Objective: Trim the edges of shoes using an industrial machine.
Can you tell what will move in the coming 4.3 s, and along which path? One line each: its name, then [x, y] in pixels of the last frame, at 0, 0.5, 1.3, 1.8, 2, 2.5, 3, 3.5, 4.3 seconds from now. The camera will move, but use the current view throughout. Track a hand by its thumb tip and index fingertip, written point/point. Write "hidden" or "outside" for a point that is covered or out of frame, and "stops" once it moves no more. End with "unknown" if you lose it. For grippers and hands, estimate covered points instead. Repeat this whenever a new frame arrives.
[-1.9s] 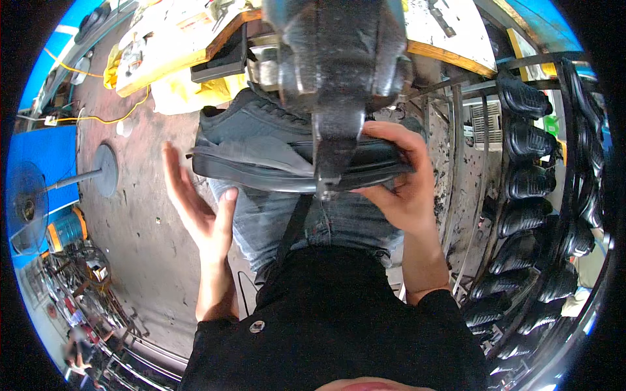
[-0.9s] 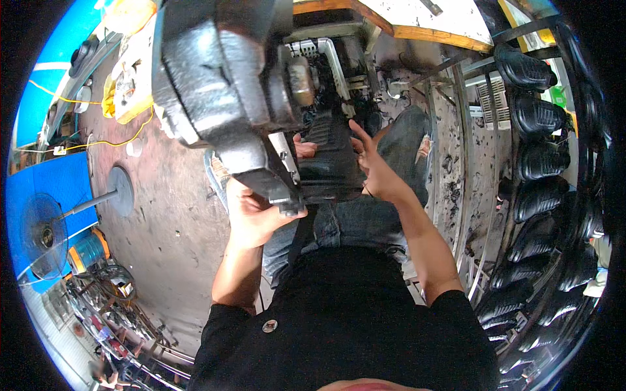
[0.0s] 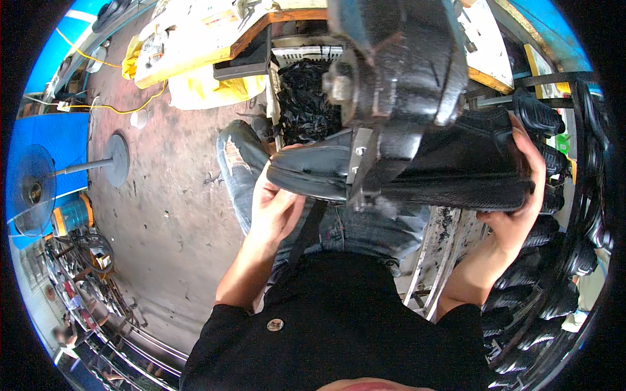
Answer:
black leather shoe: [430, 166] [307, 160] [363, 188] [371, 174] [397, 171] [400, 159] [436, 178] [410, 161] [520, 268]
left hand: [294, 190]/[295, 148] [198, 192]/[188, 154] [330, 218]/[318, 144] [350, 222]/[318, 148] [347, 218]/[315, 147] [332, 185]/[311, 134] [352, 201]/[331, 130] [304, 189]/[275, 133] [364, 204]/[382, 172]
right hand: [467, 211]/[516, 127] [378, 222]/[417, 135] [344, 226]/[375, 128] [413, 207]/[430, 165] [457, 214]/[484, 168] [394, 206]/[426, 130] [496, 204]/[516, 171] [483, 194]/[505, 147] [509, 324]/[538, 305]

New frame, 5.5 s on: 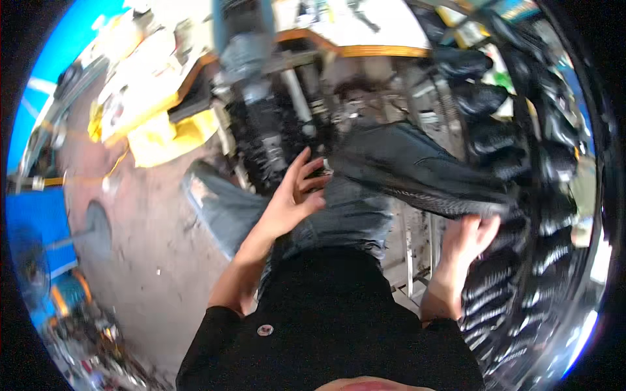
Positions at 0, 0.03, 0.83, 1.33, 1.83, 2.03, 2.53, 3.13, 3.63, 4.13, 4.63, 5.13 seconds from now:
black leather shoe: [416, 171] [394, 167] [330, 142] [243, 157] [251, 165] [256, 166] [296, 166] [312, 149] [335, 137] [279, 156] [314, 154] [341, 144]
left hand: [323, 199]/[307, 151] [315, 201]/[297, 150] [250, 205]/[225, 156] [186, 217]/[160, 182] [264, 199]/[220, 141] [278, 189]/[259, 141] [293, 191]/[279, 148] [288, 195]/[266, 149] [252, 191]/[235, 156] [226, 194]/[213, 160] [234, 200]/[217, 168] [240, 191]/[230, 177]
right hand: [471, 220]/[491, 192] [462, 207]/[473, 179] [411, 155]/[429, 99] [326, 173]/[336, 116] [287, 183]/[291, 137] [284, 186]/[282, 141] [300, 196]/[301, 127] [341, 172]/[341, 114] [388, 149]/[392, 77] [368, 164]/[381, 87] [364, 176]/[376, 114] [375, 173]/[412, 91]

